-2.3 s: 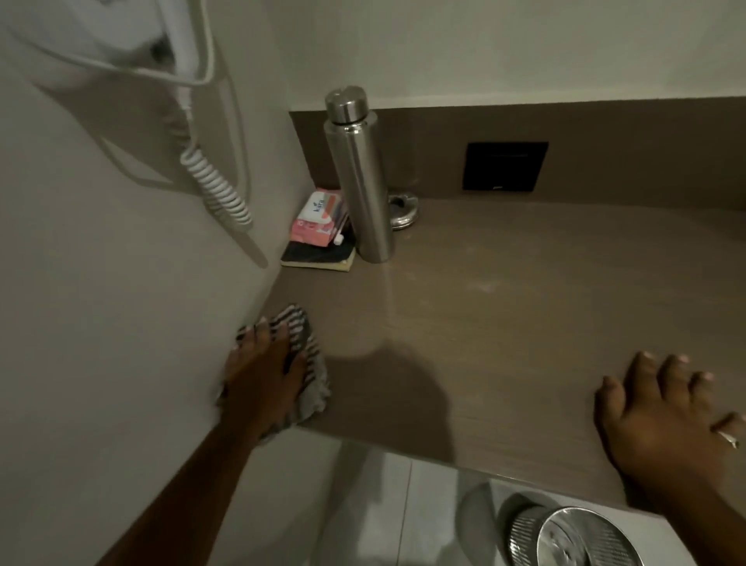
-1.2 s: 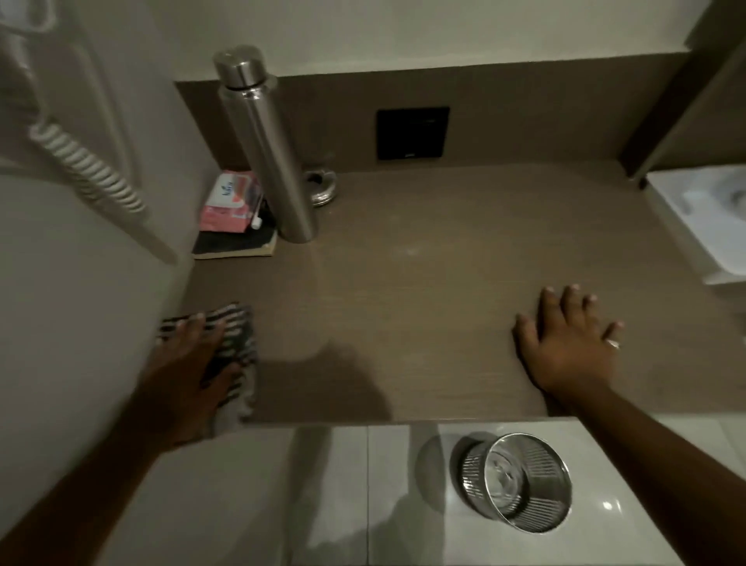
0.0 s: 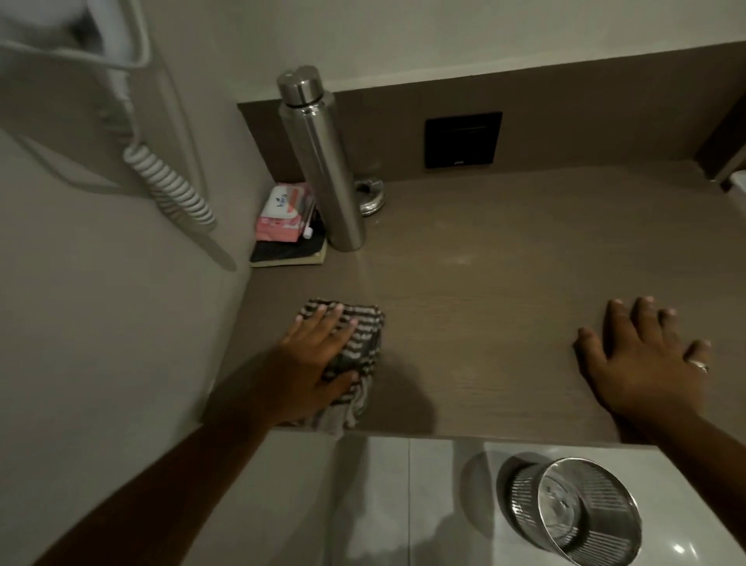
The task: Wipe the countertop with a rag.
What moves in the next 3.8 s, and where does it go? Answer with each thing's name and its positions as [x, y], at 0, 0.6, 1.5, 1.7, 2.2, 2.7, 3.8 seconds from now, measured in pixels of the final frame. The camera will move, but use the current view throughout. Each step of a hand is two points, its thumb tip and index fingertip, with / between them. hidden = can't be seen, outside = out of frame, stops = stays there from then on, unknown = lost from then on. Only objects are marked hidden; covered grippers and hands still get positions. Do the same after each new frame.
black and white checked rag: [344, 364] [290, 319] [445, 316] [331, 356] [447, 278] [462, 208] [621, 324]
left hand: [354, 371]/[348, 326] [309, 312]/[281, 282] [465, 319]/[444, 274] [360, 343]/[327, 330] [481, 276]/[443, 260] [497, 200]/[462, 189] [590, 305]/[591, 299]
right hand: [587, 328]/[619, 303] [588, 329]/[620, 305] [586, 328]/[617, 301] [588, 328]/[617, 301] [639, 283]/[645, 263] [670, 261]/[684, 235] [647, 312]/[661, 311]

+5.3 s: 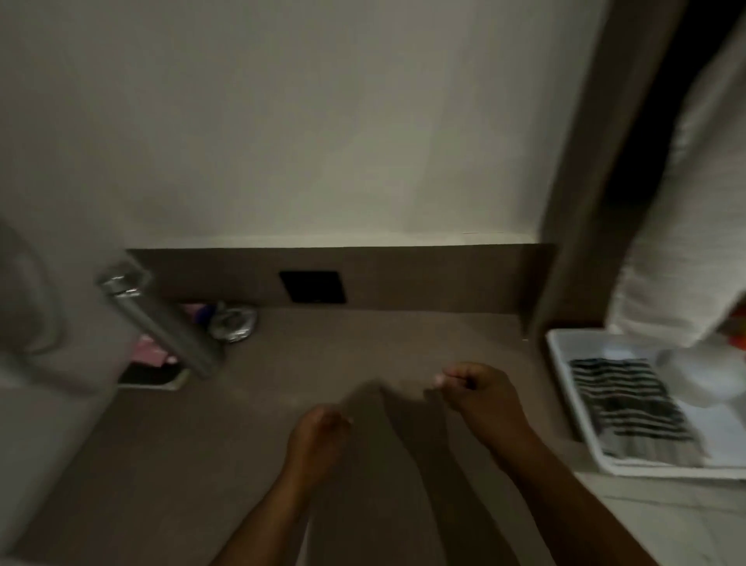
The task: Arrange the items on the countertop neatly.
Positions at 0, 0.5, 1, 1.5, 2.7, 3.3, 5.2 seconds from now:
stainless steel bottle: [163, 321] [135, 313] [254, 339] [440, 341] [439, 357] stops
round steel ashtray: [233, 323] [233, 323] [233, 323] [233, 323] [231, 322] [236, 379] [235, 380]
pink wet wipes pack: [152, 348] [152, 348] [152, 348] [152, 348] [152, 348] [152, 348] [241, 324]
marker with blue cap: [203, 316] [203, 316] [203, 316] [203, 316] [203, 316] [203, 316] [356, 441]
left hand: [362, 433]/[361, 429] [174, 348]/[164, 324] [278, 398]/[283, 367] [450, 404]/[444, 356] [203, 329]/[211, 326] [202, 381]/[216, 376] [246, 345]/[235, 322]
right hand: [433, 382]/[451, 401] [94, 320]/[152, 275] [216, 326]/[250, 301] [404, 328]/[453, 297] [242, 309]/[251, 334] [248, 371]/[254, 389] [333, 475]/[344, 486]

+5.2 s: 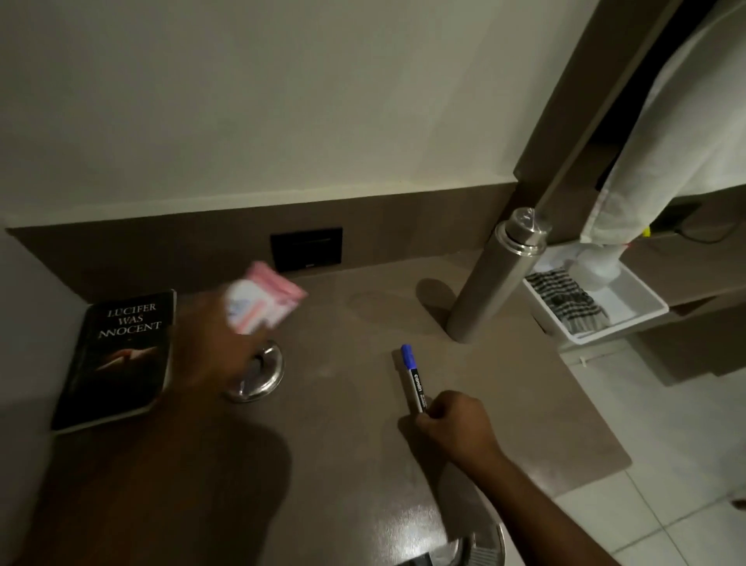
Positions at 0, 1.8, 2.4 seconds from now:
pink wet wipes pack: [261, 300] [361, 362] [361, 362]
marker with blue cap: [415, 383] [458, 409] [458, 409]
black paperback book: [119, 357] [122, 375] [286, 519]
left hand: [278, 321]/[244, 300] [65, 445]/[74, 439] outside
right hand: [417, 416]/[428, 422] [158, 400]/[156, 411] [327, 556]/[328, 558]

